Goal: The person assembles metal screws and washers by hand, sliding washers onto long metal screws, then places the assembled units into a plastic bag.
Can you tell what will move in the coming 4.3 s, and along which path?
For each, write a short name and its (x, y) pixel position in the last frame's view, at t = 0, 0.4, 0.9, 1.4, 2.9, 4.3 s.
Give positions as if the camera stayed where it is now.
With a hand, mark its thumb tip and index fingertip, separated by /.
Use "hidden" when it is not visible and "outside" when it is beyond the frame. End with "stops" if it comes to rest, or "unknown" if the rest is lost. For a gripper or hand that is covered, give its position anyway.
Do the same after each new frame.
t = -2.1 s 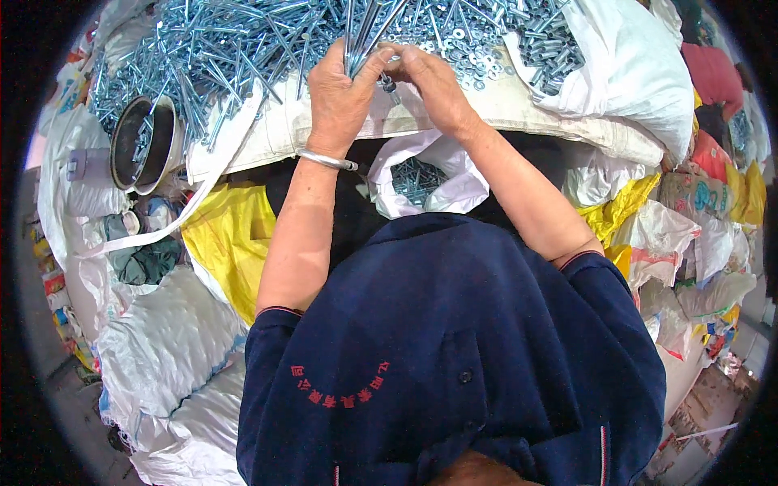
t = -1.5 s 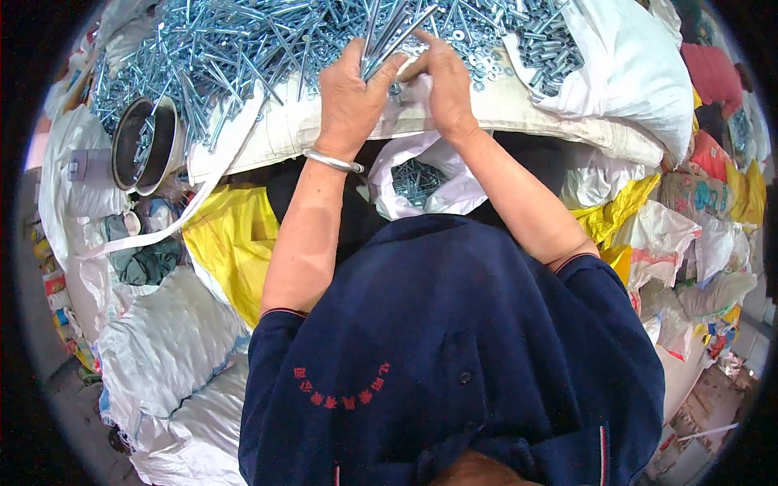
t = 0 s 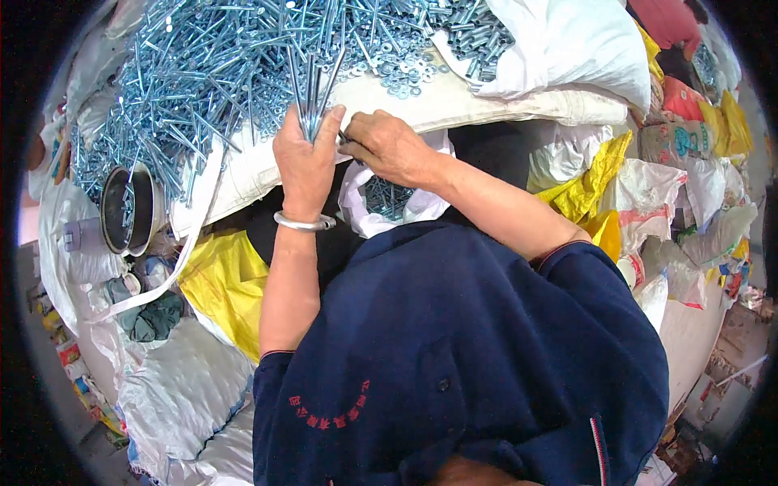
bunch of long metal screws: (311, 95) (336, 122) (334, 134) (347, 138) (284, 159) (306, 158)
long metal screw with sleeve: hidden (374, 116) (370, 123) (388, 131) (298, 156) (334, 141)
short metal sleeve: hidden hidden (443, 53) (406, 100) (300, 168) (332, 159)
left hand: (341, 111)/(323, 117) (352, 133)/(348, 146) (354, 144)/(353, 158) (372, 154)/(368, 160) (280, 162)/(299, 173) (321, 160)/(326, 170)
right hand: (344, 152)/(354, 141) (457, 72)/(454, 67) (451, 39)/(440, 42) (423, 81)/(409, 85) (401, 90)/(396, 81) (363, 106)/(360, 102)

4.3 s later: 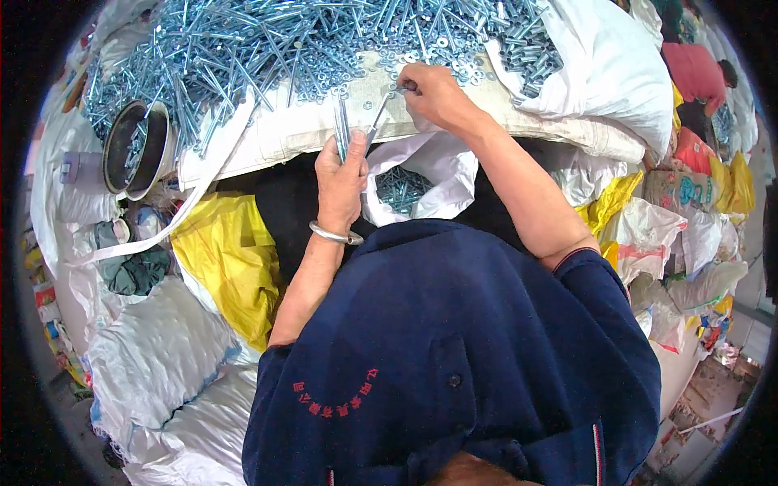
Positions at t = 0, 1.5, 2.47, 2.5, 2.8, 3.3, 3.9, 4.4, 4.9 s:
bunch of long metal screws: (344, 129) (330, 127) (342, 128) (345, 128) (358, 132) (373, 130) (331, 76) (381, 58) (378, 49)
long metal screw with sleeve: (377, 119) (363, 122) (376, 123) (379, 122) (397, 137) (406, 139) (403, 92) (398, 99) (397, 92)
left hand: (360, 134)/(361, 146) (344, 132)/(350, 142) (363, 136)/(347, 149) (365, 138)/(346, 152) (377, 147)/(369, 154) (392, 142)/(380, 151) (369, 90)/(359, 97) (402, 78)/(384, 82) (403, 66)/(374, 76)
right hand: (409, 93)/(406, 88) (367, 62)/(363, 56) (395, 101)/(390, 95) (397, 105)/(392, 99) (418, 115)/(410, 117) (412, 135)/(408, 139) (410, 87)/(408, 78) (395, 104)/(400, 94) (392, 92)/(398, 84)

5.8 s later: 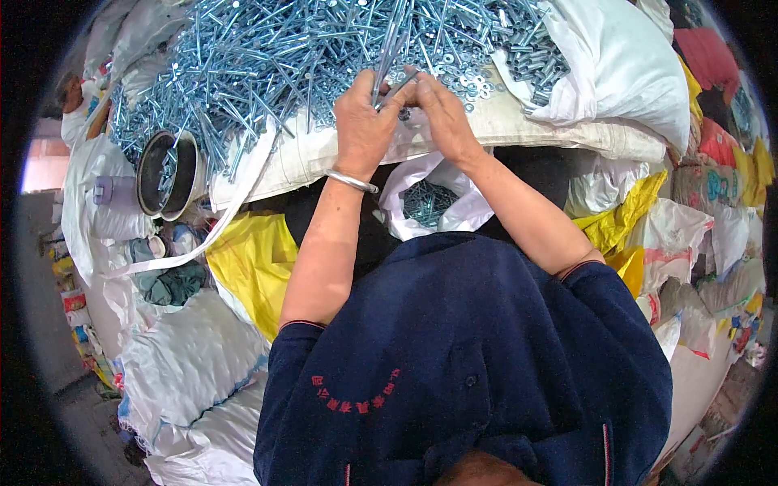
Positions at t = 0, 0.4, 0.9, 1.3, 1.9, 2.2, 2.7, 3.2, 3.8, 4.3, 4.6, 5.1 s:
bunch of long metal screws: (387, 63) (392, 69) (397, 76) (382, 78) (391, 118) (399, 130) (398, 144) (414, 149) (411, 155) (361, 147) (356, 148) (348, 148)
long metal screw with sleeve: hidden hidden hidden hidden hidden hidden (416, 144) (437, 150) (437, 151) (383, 151) (378, 154) (369, 155)
short metal sleeve: hidden hidden hidden hidden hidden hidden hidden (480, 108) (447, 140) (382, 163) (376, 165) (369, 164)
left hand: (412, 86)/(386, 91) (414, 89)/(387, 95) (415, 96)/(391, 97) (409, 92)/(385, 97) (400, 141)/(399, 150) (409, 150)/(402, 165) (415, 162)/(406, 173) (427, 168)/(423, 178) (426, 173)/(416, 182) (369, 152)/(376, 165) (364, 153)/(372, 166) (356, 154)/(366, 164)
right hand: (426, 81)/(416, 67) (433, 81)/(413, 70) (438, 79)/(413, 82) (398, 125)/(402, 118) (512, 101)/(511, 99) (531, 106)/(530, 103) (529, 111)/(525, 105) (494, 103)/(480, 99) (457, 131)/(454, 120) (462, 112)/(454, 105) (444, 120)/(432, 111) (436, 114)/(436, 108)

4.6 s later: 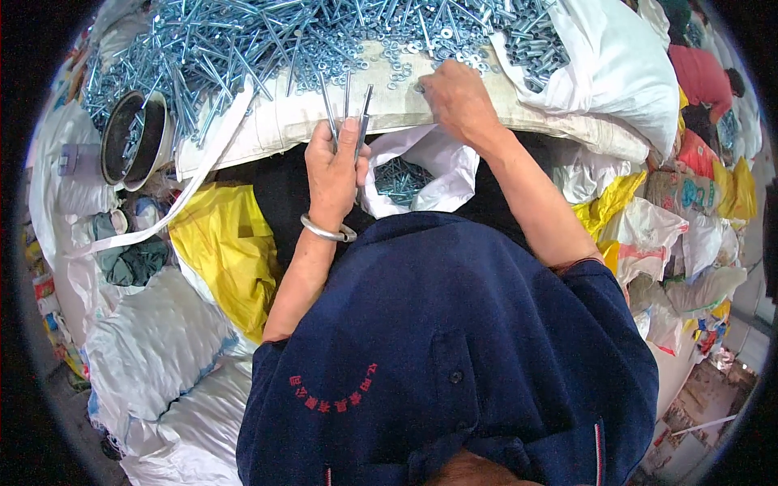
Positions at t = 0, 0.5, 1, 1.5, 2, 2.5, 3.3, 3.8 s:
bunch of long metal screws: (340, 114) (332, 113) (330, 119) (341, 119) (358, 122) (348, 119) (344, 117) (358, 120)
long metal screw with sleeve: (363, 122) (354, 123) (352, 125) (365, 122) (391, 119) (372, 122) (375, 114) (383, 122)
short metal sleeve: (361, 134) (353, 132) (350, 137) (362, 135) (386, 129) (369, 132) (371, 124) hidden
left hand: (350, 120)/(356, 135) (340, 120)/(349, 132) (339, 125)/(347, 138) (354, 128)/(356, 139) (381, 134)/(369, 144) (358, 127)/(358, 140) (361, 126)/(357, 138) (370, 129)/(369, 139)
right hand: (435, 95)/(422, 84) (426, 88)/(427, 82) (416, 79)/(417, 71) (399, 86)/(397, 80) (405, 106)/(402, 95) (382, 49)/(377, 42) (384, 91)/(376, 76) (385, 123)/(379, 118)

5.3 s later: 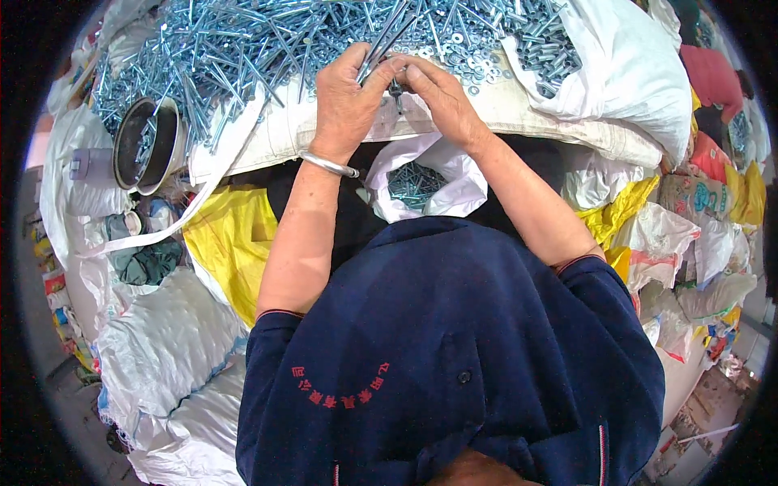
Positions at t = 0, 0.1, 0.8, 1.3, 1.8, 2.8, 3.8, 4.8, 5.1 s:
bunch of long metal screws: (382, 44) (385, 44) (389, 51) (391, 53) (379, 54) (353, 66) (402, 130) stops
long metal screw with sleeve: (395, 90) (396, 91) (397, 97) (399, 97) (392, 97) (393, 114) (417, 193) hidden hidden
left hand: (397, 65)/(388, 63) (401, 65)/(387, 67) (408, 69)/(387, 70) (408, 70)/(385, 71) (399, 69)/(373, 73) (394, 82)/(376, 87) (423, 154)/(408, 160) (402, 155)/(399, 164) (407, 147)/(398, 164)
right hand: (411, 69)/(394, 58) (435, 58)/(412, 48) (434, 62)/(409, 58) (447, 54)/(429, 37) (392, 99)/(402, 79) (395, 134)/(406, 129) (408, 195)/(422, 192) (540, 77)/(545, 75) (517, 89)/(498, 81)

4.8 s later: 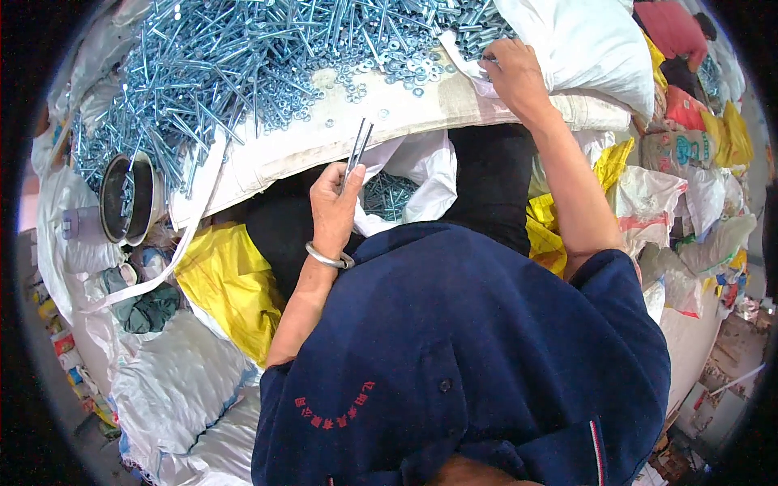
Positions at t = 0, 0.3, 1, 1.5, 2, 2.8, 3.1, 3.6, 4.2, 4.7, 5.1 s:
bunch of long metal screws: (356, 151) (354, 146) (360, 152) (323, 142) (295, 148) (319, 155) (317, 154) (318, 144) (308, 141) (315, 149) (313, 142)
long metal screw with sleeve: (365, 141) (375, 135) (384, 142) (346, 151) (313, 154) (344, 144) (338, 147) (342, 142) (332, 133) (336, 143) (339, 141)
short metal sleeve: hidden (447, 90) (389, 134) (342, 163) (312, 165) (340, 157) (338, 154) (339, 153) (331, 146) (338, 149) (336, 150)
left hand: (361, 169)/(361, 178) (361, 161)/(356, 178) (369, 163)/(364, 181) (320, 156)/(336, 165) (295, 160)/(311, 171) (333, 165)/(329, 183) (333, 164)/(326, 182) (328, 157)/(334, 176) (320, 152)/(327, 171) (329, 159)/(330, 179) (321, 154)/(327, 171)
right hand: (485, 64)/(489, 61) (458, 81)/(439, 77) (401, 120)/(396, 118) (387, 113)/(388, 109) (333, 123)/(331, 116) (352, 131)/(349, 119) (354, 133)/(345, 123) (340, 65)/(332, 58) (341, 111)/(334, 99) (348, 125)/(338, 116) (341, 131)/(339, 136)

